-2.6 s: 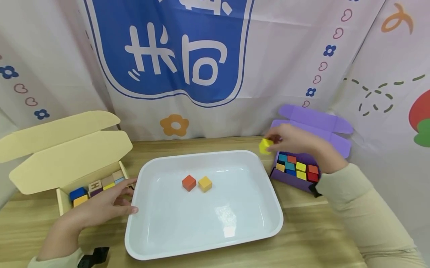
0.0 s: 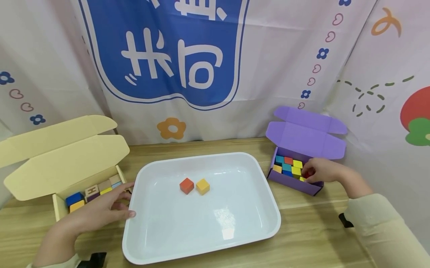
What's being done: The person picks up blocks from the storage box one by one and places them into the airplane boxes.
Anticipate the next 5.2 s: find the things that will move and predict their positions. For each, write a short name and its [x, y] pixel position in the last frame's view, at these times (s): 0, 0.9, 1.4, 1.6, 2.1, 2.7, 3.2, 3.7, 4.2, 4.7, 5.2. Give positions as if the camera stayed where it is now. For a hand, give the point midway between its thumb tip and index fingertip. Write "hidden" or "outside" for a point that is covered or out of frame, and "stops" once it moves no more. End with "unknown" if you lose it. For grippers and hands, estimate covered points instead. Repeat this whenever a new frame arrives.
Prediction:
orange-yellow cube block: [203, 187] [203, 187] [203, 187] [203, 187] [203, 187] [203, 188] [213, 168] [251, 155] [279, 156] [284, 162] [280, 168]
right hand: [296, 179] [249, 156] [208, 161] [200, 168] [194, 184] [196, 190] [206, 170] [244, 157] [271, 157] [277, 164] [271, 166]

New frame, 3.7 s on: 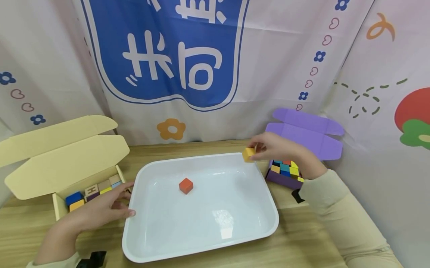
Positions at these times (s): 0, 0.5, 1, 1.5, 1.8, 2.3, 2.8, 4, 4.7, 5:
orange-yellow cube block: [249, 155] [277, 156] [282, 163] [278, 168] [277, 168] [278, 169] [275, 166] hidden [276, 166] [276, 166]
right hand: [242, 157] [270, 158] [275, 164] [270, 167] [267, 167] [269, 169] [270, 172] [200, 158] [176, 183] [179, 189]

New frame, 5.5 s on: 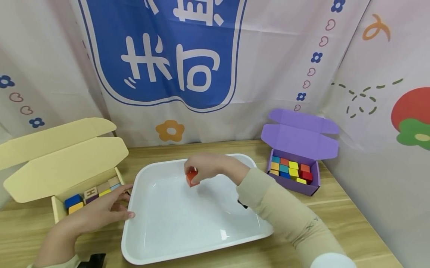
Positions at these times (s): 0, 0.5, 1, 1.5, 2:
red-orange cube block: [192, 179] [229, 157] [277, 159] [294, 171] [294, 175]
right hand: [185, 180] [222, 159] [270, 160] [287, 170] [287, 176]

